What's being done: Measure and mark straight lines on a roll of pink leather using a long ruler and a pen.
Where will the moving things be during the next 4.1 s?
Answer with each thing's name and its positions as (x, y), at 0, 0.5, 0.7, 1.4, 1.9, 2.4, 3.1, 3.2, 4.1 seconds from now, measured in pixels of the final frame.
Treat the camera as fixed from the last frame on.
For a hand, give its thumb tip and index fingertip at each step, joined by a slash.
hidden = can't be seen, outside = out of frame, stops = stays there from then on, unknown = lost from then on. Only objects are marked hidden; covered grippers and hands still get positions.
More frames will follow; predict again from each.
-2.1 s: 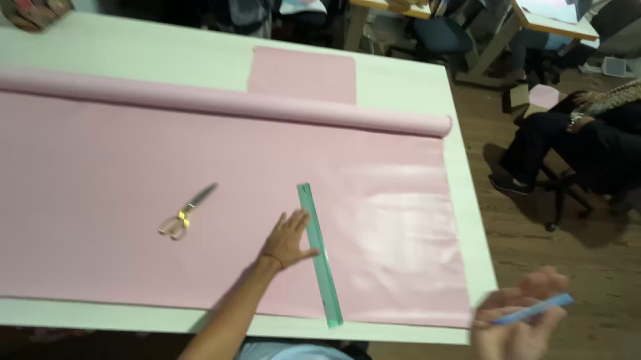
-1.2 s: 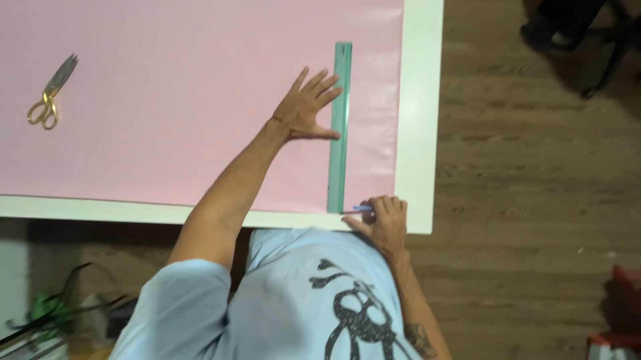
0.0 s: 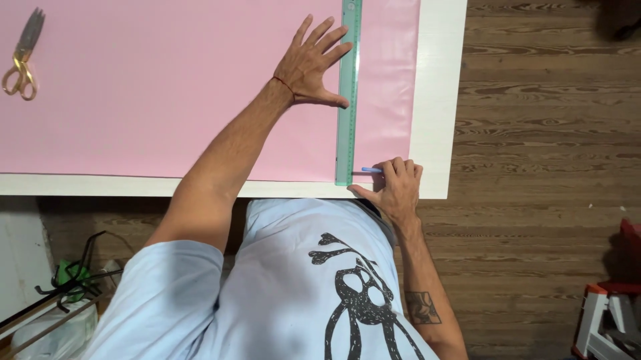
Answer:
green transparent ruler: (349, 90) (350, 87) (350, 85) (354, 118) (354, 109) (354, 97) (361, 104) (359, 103) (362, 89)
blue ballpoint pen: (374, 170) (378, 175) (433, 162) (393, 61) (388, 56) (390, 63) (395, 55) (387, 55) (385, 38)
left hand: (347, 115)/(348, 47) (350, 114)/(351, 45) (349, 113)/(350, 45) (351, 141)/(353, 78) (353, 135)/(353, 73) (349, 136)/(354, 72) (358, 132)/(363, 73) (358, 132)/(360, 76) (364, 115)/(359, 73)
right hand: (348, 190)/(378, 171) (356, 190)/(384, 172) (428, 144)/(412, 146) (385, 38)/(392, 48) (380, 32)/(387, 44) (380, 40)/(387, 51) (386, 34)/(393, 45) (380, 28)/(389, 40) (376, 21)/(383, 31)

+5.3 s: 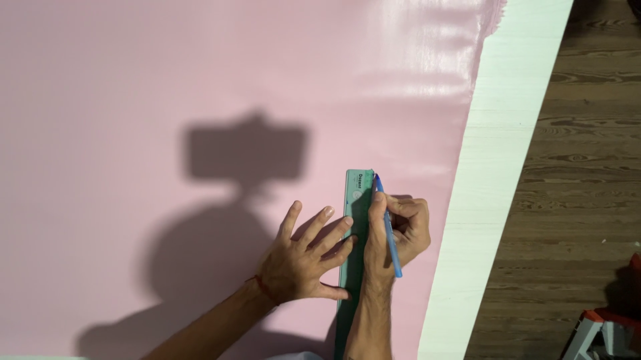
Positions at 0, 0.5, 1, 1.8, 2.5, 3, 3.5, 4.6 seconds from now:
green transparent ruler: (353, 268) (351, 278) (322, 257) (322, 257) (322, 257) (322, 257) (366, 275) (243, 311)
blue ballpoint pen: (389, 226) (458, 301) outside outside outside outside (348, 355) outside
left hand: (350, 301)/(348, 244) (349, 329)/(358, 268) outside outside outside outside outside outside/(208, 294)
right hand: (378, 195)/(384, 211) (446, 282)/(453, 284) outside outside outside (428, 359)/(423, 358) (359, 343)/(344, 322) outside

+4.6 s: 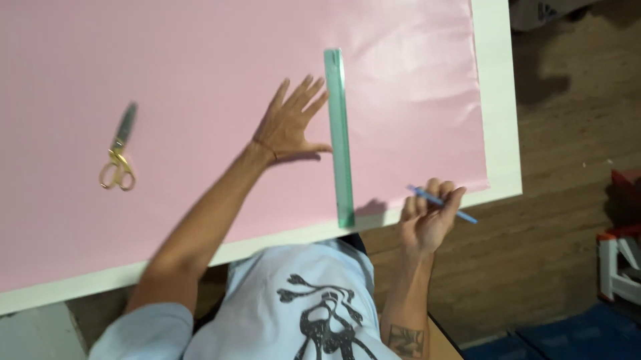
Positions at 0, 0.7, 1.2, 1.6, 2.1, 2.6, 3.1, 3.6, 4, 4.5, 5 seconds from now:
green transparent ruler: (340, 138) (335, 135) (334, 137) (333, 133) (330, 146) (329, 142) (334, 137) (336, 126) (333, 130) (330, 139) (327, 134)
blue ballpoint pen: (443, 204) (383, 220) (382, 218) (380, 214) (371, 108) (375, 86) (395, 122) (409, 147) (402, 135) (351, 86) (344, 88)
left hand: (332, 155)/(324, 93) (334, 164)/(331, 98) (334, 163)/(330, 99) (334, 163)/(330, 98) (329, 171)/(324, 108) (328, 169)/(323, 106) (333, 168)/(327, 103) (335, 154)/(330, 84) (331, 158)/(327, 89) (330, 170)/(324, 107) (329, 170)/(324, 112)
right hand: (465, 193)/(440, 198) (346, 229)/(372, 218) (343, 230)/(371, 217) (345, 224)/(369, 211) (365, 95)/(366, 97) (366, 75)/(372, 75) (389, 108)/(385, 104) (404, 132)/(401, 130) (397, 122)/(397, 120) (337, 69)/(348, 74) (332, 71)/(343, 78)

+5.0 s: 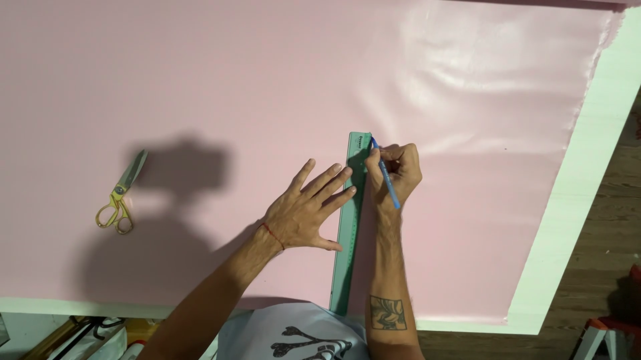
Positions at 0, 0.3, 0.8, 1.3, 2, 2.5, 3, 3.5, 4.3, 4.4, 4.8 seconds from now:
green transparent ruler: (350, 221) (352, 218) (352, 220) (349, 230) (349, 230) (329, 224) (261, 207) (274, 208) (271, 210) stops
blue ballpoint pen: (385, 172) (388, 169) (389, 172) (430, 188) (432, 266) (488, 235) (349, 274) (300, 294) (290, 297) (287, 305) (283, 307)
gold-handled scissors: (120, 193) (120, 193) (120, 193) (120, 193) (429, 292) (480, 255) (526, 276) stops
left hand: (341, 255)/(353, 189) (342, 253)/(354, 186) (342, 254)/(354, 187) (265, 187)/(248, 166) (404, 274)/(407, 246) (330, 273)/(341, 198) (268, 260)/(273, 184) (264, 258)/(274, 185) (266, 258)/(270, 179) stops
right hand: (376, 147)/(388, 161) (378, 143)/(390, 159) (381, 145)/(391, 160) (419, 163)/(428, 166) (421, 253)/(416, 233) (473, 239)/(481, 230) (333, 263)/(343, 255) (282, 293)/(304, 286) (278, 294)/(303, 302) (275, 295)/(297, 310) (272, 293)/(293, 310)

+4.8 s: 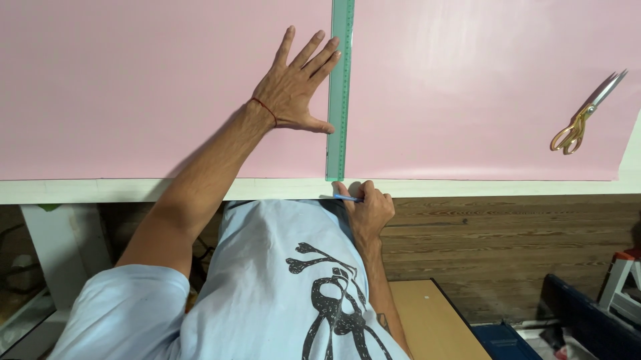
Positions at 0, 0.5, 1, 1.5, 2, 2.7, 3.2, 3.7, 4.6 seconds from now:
green transparent ruler: (340, 79) (339, 80) (336, 70) (333, 91) (333, 77) (333, 74) (334, 78) (330, 91) (160, 102)
blue ballpoint pen: (348, 198) (347, 198) (411, 178) (381, 33) (365, 15) (365, 11) (369, 12) (445, 122) (432, 171)
left hand: (332, 139)/(336, 54) (332, 139)/(335, 54) (331, 138)/(331, 54) (326, 151)/(327, 74) (324, 146)/(327, 69) (325, 144)/(328, 67) (327, 145)/(329, 69) (326, 152)/(325, 74) (192, 180)/(157, 98)
right hand: (335, 186)/(358, 200) (333, 186)/(358, 202) (424, 168)/(399, 159) (369, 12)/(374, 17) outside/(363, 2) outside outside (435, 96)/(439, 104) (415, 148)/(420, 149)

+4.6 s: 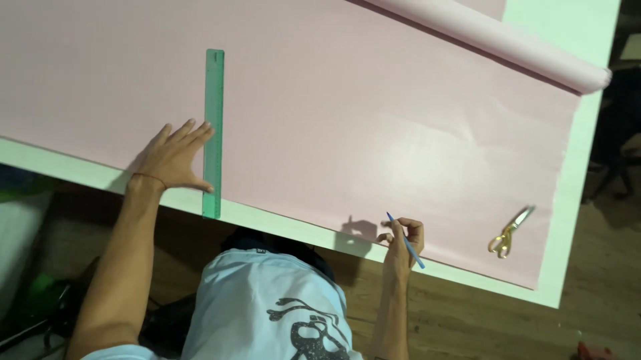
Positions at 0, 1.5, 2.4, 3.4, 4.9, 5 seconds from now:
green transparent ruler: (213, 133) (254, 149) (257, 155) (264, 152) (212, 164) (191, 165)
blue ballpoint pen: (406, 240) (267, 247) (308, 137) (293, 112) (287, 239) (288, 244)
left hand: (212, 198)/(211, 129) (241, 199)/(261, 136) (237, 207)/(260, 149) (243, 206)/(262, 155) (194, 218)/(218, 152) (176, 217)/(197, 153)
right hand: (396, 218)/(400, 220) (246, 232)/(270, 229) (302, 118)/(308, 121) (290, 93)/(294, 105) (282, 216)/(286, 222) (281, 217)/(285, 221)

